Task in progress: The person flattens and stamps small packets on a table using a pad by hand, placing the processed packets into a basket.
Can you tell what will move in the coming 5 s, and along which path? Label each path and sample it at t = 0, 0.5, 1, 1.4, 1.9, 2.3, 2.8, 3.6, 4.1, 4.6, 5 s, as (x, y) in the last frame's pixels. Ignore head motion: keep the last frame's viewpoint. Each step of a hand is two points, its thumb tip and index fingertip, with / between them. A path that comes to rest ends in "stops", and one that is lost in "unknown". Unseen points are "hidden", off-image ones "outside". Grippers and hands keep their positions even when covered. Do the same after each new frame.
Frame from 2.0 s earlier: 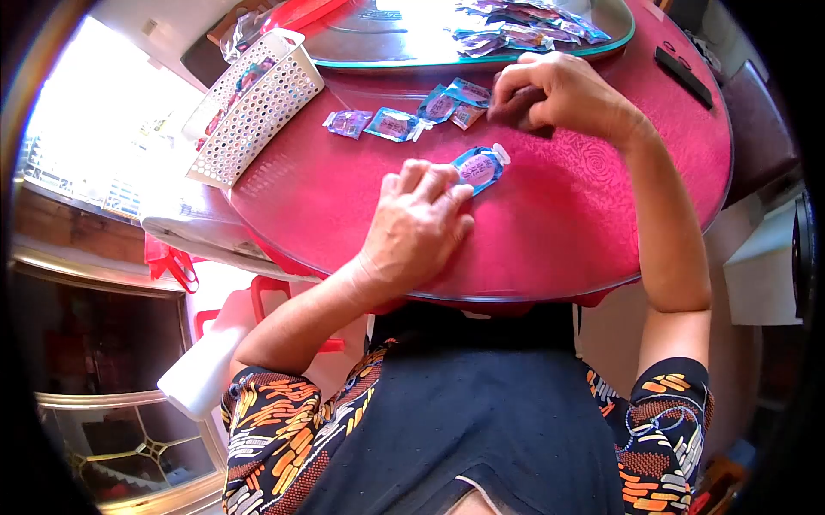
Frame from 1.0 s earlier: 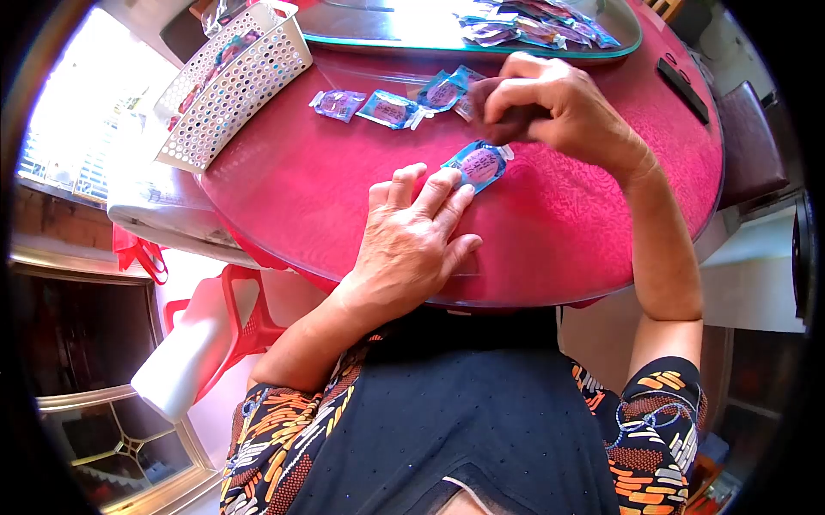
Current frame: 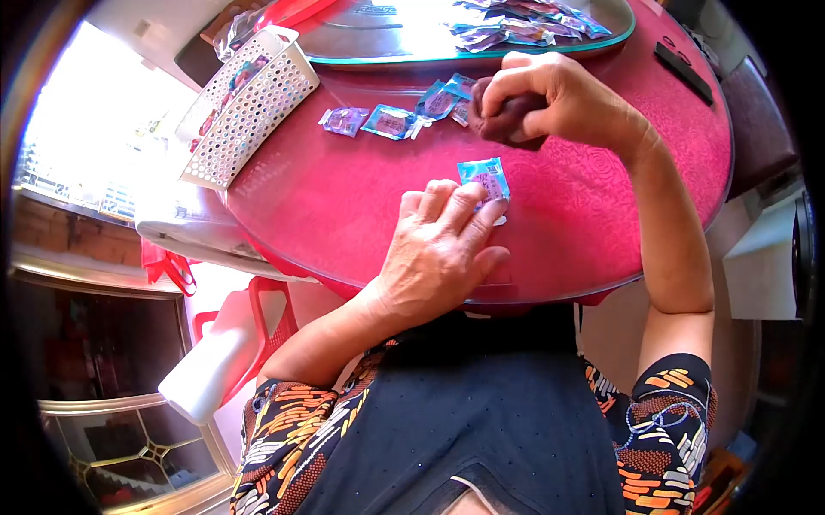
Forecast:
folded brown cloth pad: (505, 116) (473, 178) (483, 188) (478, 179) (485, 182) (527, 130) (524, 129) (526, 121) (481, 137) (456, 159) (490, 144)
small blue spouted packet: (485, 184) hidden hidden hidden hidden (485, 175) (482, 170) (468, 189) (465, 183) (460, 199) (462, 179)
left hand: (497, 259)/(496, 212) (472, 271)/(459, 213) (465, 268)/(458, 212) (467, 267)/(458, 212) (471, 258)/(462, 214) (476, 221)/(472, 195) (469, 207)/(466, 195) (415, 207)/(422, 192) (439, 235)/(439, 203) stops
right hand: (519, 139)/(488, 125) (495, 191)/(469, 189) (507, 187)/(485, 196) (496, 190)/(477, 186) (507, 203)/(478, 193) (548, 147)/(516, 129) (548, 148)/(518, 129) (546, 136)/(517, 116) (480, 151)/(472, 145) (466, 177)/(447, 170) (497, 152)/(483, 147)

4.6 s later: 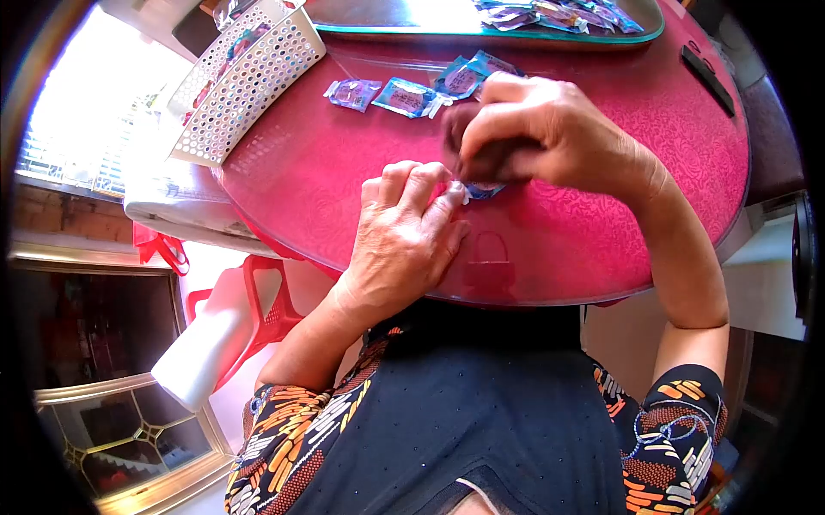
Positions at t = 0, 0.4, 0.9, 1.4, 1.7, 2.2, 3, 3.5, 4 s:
folded brown cloth pad: (485, 145) (519, 131) (534, 113) (542, 109) (529, 119) (535, 151) (515, 172) (553, 131) (557, 133)
small blue spouted packet: (482, 189) (491, 170) (516, 177) (545, 188) (539, 189) (526, 183) (499, 190) (316, 126) (281, 124)
left hand: (457, 228)/(457, 192) (458, 227)/(462, 189) (459, 227)/(469, 190) (465, 189)/(490, 159) (474, 188)/(488, 165) (477, 190)/(485, 173) (477, 199)/(465, 185) (316, 144)/(304, 141) (399, 111)/(383, 83)
right hand: (495, 167)/(475, 157) (527, 141)/(512, 134) (546, 118)/(527, 98) (557, 123)/(538, 99) (548, 131)/(519, 107) (544, 161)/(524, 145) (538, 189)/(502, 166) (574, 144)/(547, 118) (576, 146)/(549, 123)

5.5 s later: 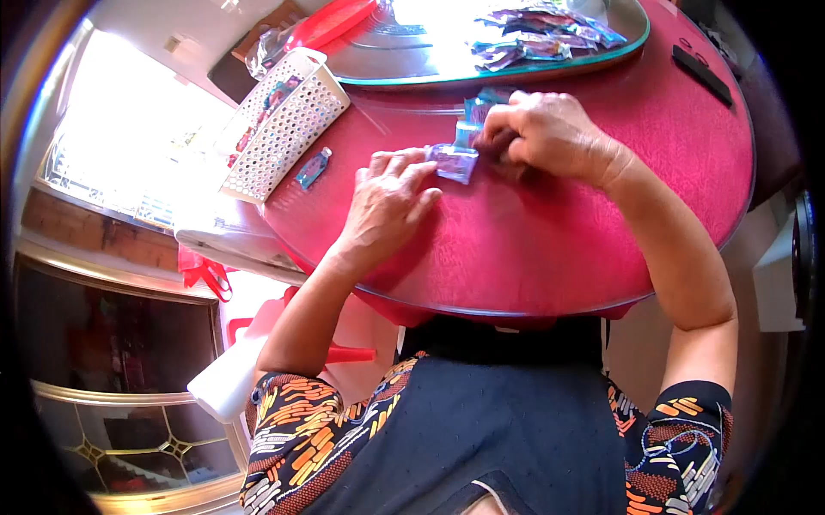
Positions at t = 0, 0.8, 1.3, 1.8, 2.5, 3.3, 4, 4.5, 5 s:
folded brown cloth pad: (505, 151) (470, 192) (500, 214) (543, 147) (521, 182) (503, 208) (563, 154) (548, 149) (516, 174)
small purple spouted packet: (452, 162) (481, 223) (466, 195) (488, 202) (491, 219) (466, 227) (486, 200) (472, 211) (466, 206)
small blue spouted packet: (472, 134) (501, 123) stops
left hand: (434, 195)/(430, 166) (464, 247)/(462, 210) (468, 244)/(465, 208) (497, 227)/(487, 182) (487, 276)/(493, 240) (488, 278)/(488, 242) (486, 233)/(491, 213) (460, 242)/(459, 222) (473, 254)/(472, 228)
right hand: (509, 158)/(496, 135) (486, 201)/(471, 196) (523, 221)/(504, 225) (559, 163)/(531, 145) (535, 187)/(505, 176) (529, 222)/(503, 209) (576, 166)/(557, 146) (561, 165)/(533, 146) (527, 177)/(499, 162)

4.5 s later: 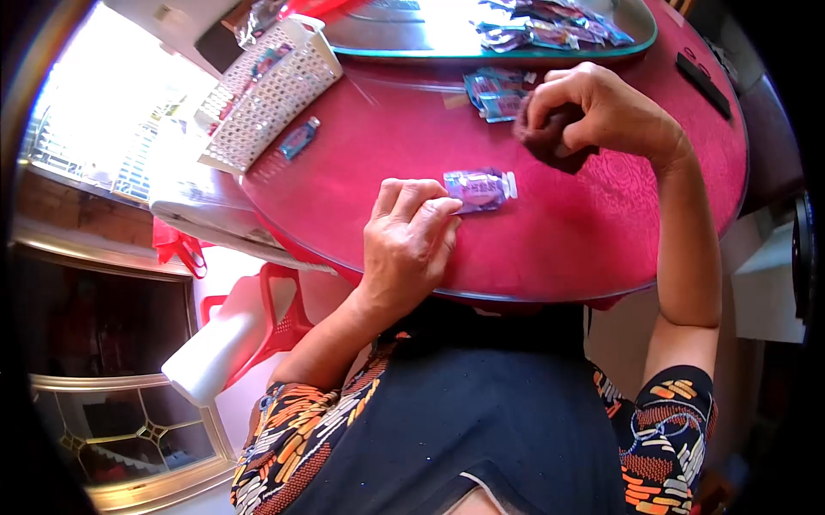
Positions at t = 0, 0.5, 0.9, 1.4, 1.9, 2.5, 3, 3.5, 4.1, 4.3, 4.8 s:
folded brown cloth pad: (554, 135) (519, 157) (533, 160) (551, 144) (521, 162) (504, 166) (522, 140) (519, 140) (520, 157) (524, 155) (522, 168)
small purple spouted packet: (478, 189) (474, 186) (474, 189) (501, 192) (496, 196) (487, 202) (479, 176) (340, 120) (313, 119) stops
left hand: (456, 222)/(457, 201) (469, 236)/(469, 209) (464, 232)/(459, 212) (488, 237)/(509, 218) (487, 271)/(488, 224) (487, 268)/(483, 221) (479, 254)/(465, 205) (360, 168)/(335, 144) (484, 190)/(492, 141) (503, 189)/(504, 127) (501, 198)/(497, 136)
right hand: (566, 152)/(539, 130) (530, 161)/(503, 143) (546, 160)/(527, 149) (563, 153)/(540, 134) (532, 173)/(511, 164) (519, 197)/(501, 179) (525, 163)/(518, 140) (520, 181)/(513, 139) (525, 189)/(506, 128) (528, 190)/(506, 118) (537, 191)/(505, 141)

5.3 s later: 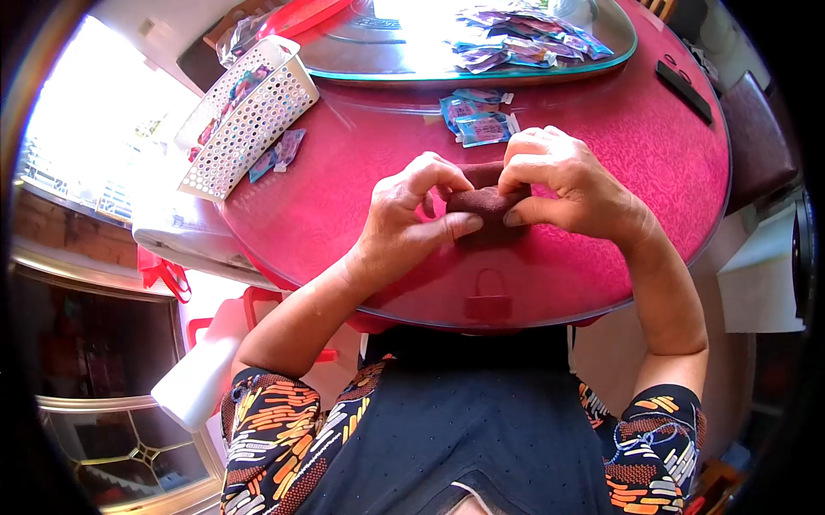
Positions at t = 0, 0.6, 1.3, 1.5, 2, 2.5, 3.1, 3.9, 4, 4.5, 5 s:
folded brown cloth pad: (486, 200) (488, 187) (493, 202) (495, 207) (495, 203) (501, 193) (495, 203) (469, 202) (471, 190) (554, 133) (488, 180)
small blue spouted packet: (483, 129) (483, 129) (483, 129) (483, 129) (483, 129) (483, 129) (483, 129) (483, 129) (483, 129) (495, 126) (465, 201)
left hand: (470, 225)/(463, 194) (475, 199)/(466, 152) (472, 209)/(468, 165) (477, 218)/(475, 189) (476, 216)/(472, 190) (476, 230)/(491, 194) (471, 224)/(469, 199) (466, 207)/(461, 182) (467, 201)/(463, 173) (484, 168)/(489, 132) (464, 245)/(471, 202)
right hand: (515, 217)/(515, 195) (502, 204)/(487, 165) (503, 205)/(486, 185) (503, 206)/(490, 191) (502, 202)/(489, 180) (502, 186)/(498, 175) (484, 235)/(492, 192) (467, 238)/(471, 191) (472, 226)/(474, 186) (557, 156)/(535, 128) (502, 203)/(481, 186)

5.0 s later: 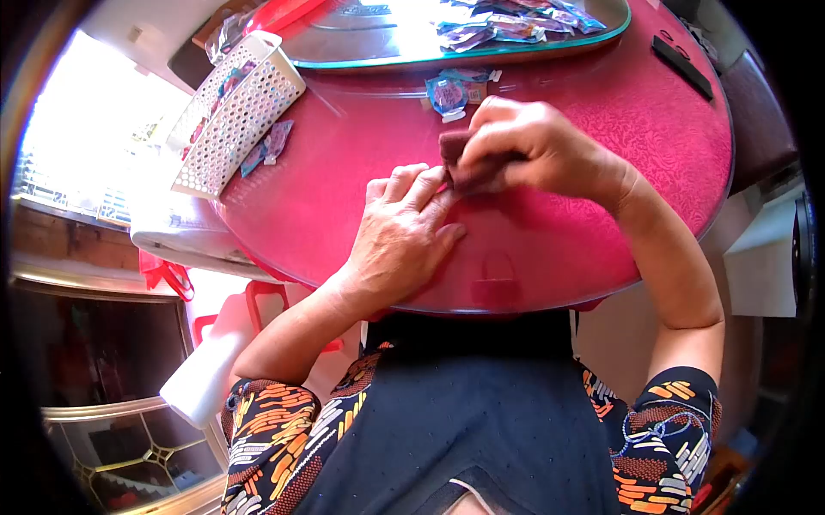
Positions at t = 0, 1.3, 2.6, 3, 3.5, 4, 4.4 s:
folded brown cloth pad: (474, 160) (504, 150) (477, 178) (451, 160) (489, 163) (479, 143) (492, 138)
small blue spouted packet: (454, 183) (439, 178) (444, 198) (448, 199) (444, 190) (446, 186) (451, 183)
left hand: (455, 228)/(459, 183) (444, 241)/(449, 202) (442, 266)/(435, 217) (443, 265)/(433, 220) (443, 263)/(434, 219) (440, 248)/(438, 217) (437, 229)/(438, 210)
right hand: (491, 183)/(467, 166) (524, 185)/(490, 160) (488, 208)/(481, 193) (464, 175)/(445, 165) (508, 175)/(497, 168) (505, 153)/(487, 149) (515, 153)/(493, 142)

